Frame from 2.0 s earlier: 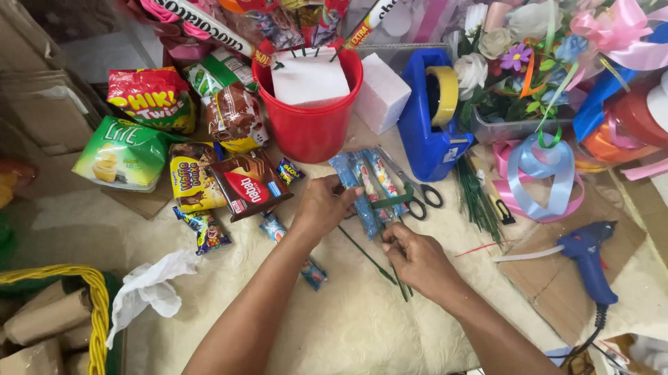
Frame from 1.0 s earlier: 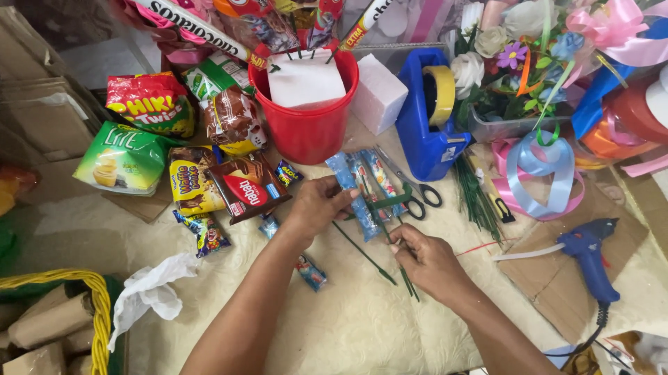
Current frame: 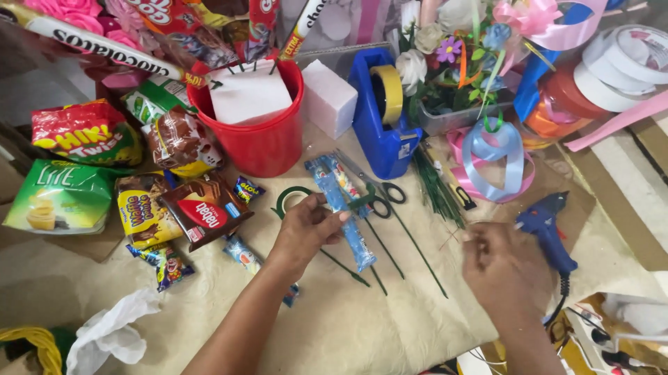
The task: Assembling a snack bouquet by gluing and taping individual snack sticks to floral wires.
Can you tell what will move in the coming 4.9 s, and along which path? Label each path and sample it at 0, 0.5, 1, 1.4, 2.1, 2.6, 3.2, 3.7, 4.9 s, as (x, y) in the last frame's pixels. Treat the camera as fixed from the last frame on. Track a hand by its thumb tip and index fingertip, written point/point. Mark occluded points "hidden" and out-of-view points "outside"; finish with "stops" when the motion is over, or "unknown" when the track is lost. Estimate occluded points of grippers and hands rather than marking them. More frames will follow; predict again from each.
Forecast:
blue snack stick: (344, 219) (353, 222) (356, 227) (364, 237) (361, 241) (362, 243) (360, 242) (350, 230) (347, 228)
blue hot glue gun: (544, 225) (543, 219) (560, 214) (452, 253) (425, 261) (424, 254) (424, 256) (421, 274) (412, 290)
left hand: (345, 214)/(336, 206) (352, 209)/(358, 198) (348, 212)/(367, 213) (358, 224)/(369, 224) (358, 226)/(366, 228) (360, 227)/(367, 231) (356, 226)/(364, 228) (343, 215)/(350, 213) (341, 214)/(350, 213)
right hand: (470, 235)/(473, 235) (540, 253)/(565, 228) (549, 235)/(575, 220) (458, 274)/(458, 255) (435, 279)/(442, 270) (435, 275)/(450, 272) (434, 277)/(451, 276) (433, 291)/(430, 279) (428, 307)/(452, 306)

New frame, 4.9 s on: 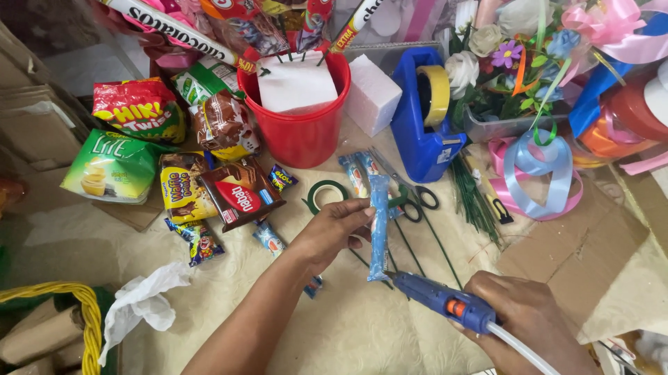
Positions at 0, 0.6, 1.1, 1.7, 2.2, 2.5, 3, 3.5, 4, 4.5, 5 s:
blue snack stick: (379, 228) (376, 225) (368, 216) (334, 205) (325, 236) (324, 236) (330, 238) (324, 230) (307, 218) (327, 223) (345, 202)
blue hot glue gun: (445, 300) (460, 304) (548, 251) (580, 239) (589, 255) stops
green floral wire: (444, 253) (444, 253) (444, 253) (444, 253) (444, 253) (459, 270) (431, 261) (401, 282) (370, 273) (394, 241) (390, 239)
left hand: (374, 213)/(383, 213) (370, 209)/(378, 210) (360, 200)/(372, 199) (324, 190)/(333, 189) (312, 221)/(323, 219) (311, 223)/(327, 211) (316, 226)/(327, 215) (311, 224)/(319, 213) (292, 215)/(298, 203) (316, 216)/(321, 206) (340, 193)/(343, 184)
right hand: (455, 318)/(482, 321) (483, 320)/(467, 307) (549, 290)/(571, 260) (567, 266)/(596, 240) (442, 241)/(447, 239) (437, 238)/(440, 247) (399, 205)/(397, 207) (384, 234)/(382, 234) (386, 236)/(376, 235) (392, 225)/(392, 221) (384, 241)/(378, 239)

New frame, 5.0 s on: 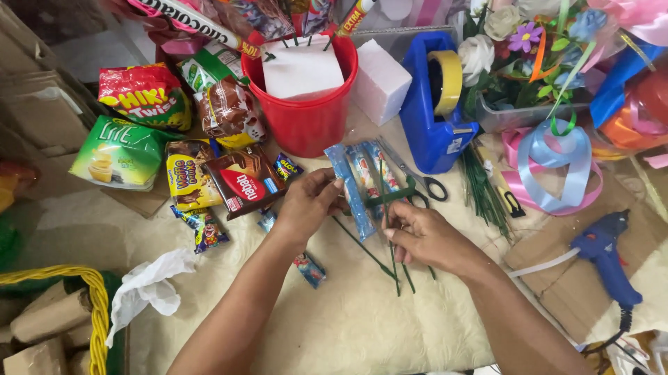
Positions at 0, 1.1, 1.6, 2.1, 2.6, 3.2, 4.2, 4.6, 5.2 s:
left hand: (345, 183)/(348, 174) (342, 173)/(346, 165) (337, 172)/(347, 168) (336, 172)/(346, 167) (337, 173)/(347, 169) stops
right hand: (388, 233)/(383, 230) (383, 240)/(378, 238) (380, 228)/(383, 230) (384, 226)/(389, 231) (385, 224)/(390, 234) (386, 225)/(393, 237) (386, 223)/(396, 236) stops

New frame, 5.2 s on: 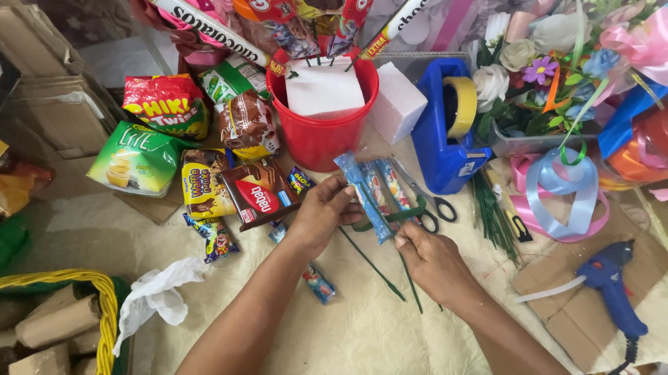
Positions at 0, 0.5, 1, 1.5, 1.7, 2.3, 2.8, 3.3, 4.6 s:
left hand: (354, 188)/(359, 185) (354, 187)/(359, 183) (355, 185)/(361, 176) (356, 187)/(363, 177) (357, 188)/(365, 177) (372, 200)/(365, 172) (373, 201)/(364, 176) (369, 199)/(359, 176) (375, 199)/(363, 172)
right hand: (400, 240)/(408, 252) (399, 238)/(407, 252) (400, 238)/(401, 235) (399, 239)/(392, 226) (399, 238)/(393, 227) (399, 236)/(391, 223) (398, 238)/(387, 224) (396, 234)/(388, 222) (387, 243)/(382, 235)

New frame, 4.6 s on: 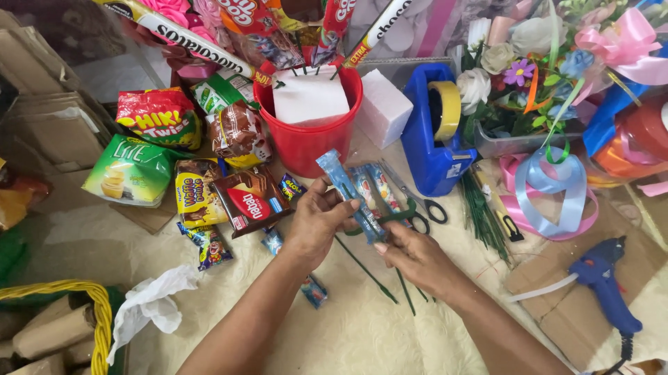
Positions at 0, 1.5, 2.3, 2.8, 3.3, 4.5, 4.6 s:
blue snack stick: (351, 196) (350, 191) (353, 206) (354, 205) (364, 207) stops
green floral wire: (385, 245) (386, 246) (378, 254) (378, 253) (387, 268) stops
left hand: (363, 202)/(352, 177) (360, 200)/(351, 174) (361, 213)/(352, 192) (361, 212)/(355, 191) (373, 217)/(368, 194) stops
right hand: (378, 246)/(374, 239) (400, 226)/(384, 231) (411, 220)/(399, 218) (431, 209)/(419, 200) (462, 143)/(468, 146) (472, 159)/(467, 170) (466, 161)/(462, 172)

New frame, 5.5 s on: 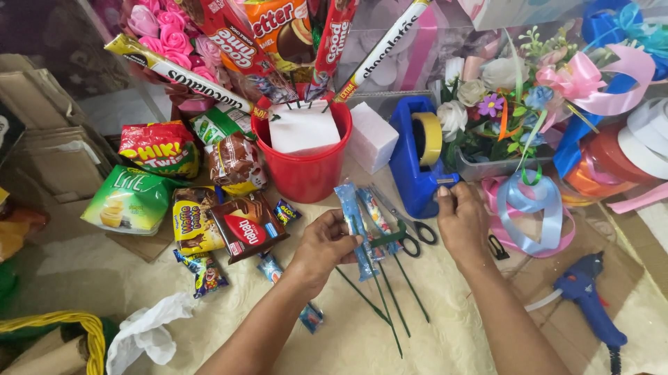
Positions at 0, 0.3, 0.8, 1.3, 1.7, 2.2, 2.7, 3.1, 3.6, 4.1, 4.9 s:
blue snack stick: (357, 231) (359, 231) (357, 228) (363, 247) (367, 266) (376, 278) (378, 285) (377, 287) (377, 293) stops
green floral wire: (379, 290) (380, 292) (374, 297) (358, 317) (343, 327) (345, 334) (347, 337) (350, 336) (357, 338) stops
left hand: (365, 239)/(361, 216) (368, 241)/(365, 217) (361, 238)/(360, 209) (368, 254)/(372, 224) (367, 270)/(388, 247) (373, 282)/(396, 256) (375, 290)/(402, 261) (378, 290)/(404, 263) (382, 292)/(405, 263) (383, 293)/(405, 267) (381, 287)/(397, 262)
right hand: (443, 189)/(445, 200) (445, 189)/(447, 199) (443, 201)/(446, 206) (399, 237)/(402, 246) (406, 257)/(396, 257) (415, 263)/(399, 262) (414, 267)/(397, 258) (411, 261)/(393, 252) (406, 262)/(388, 248) (402, 269)/(396, 262) (388, 294)/(380, 256)

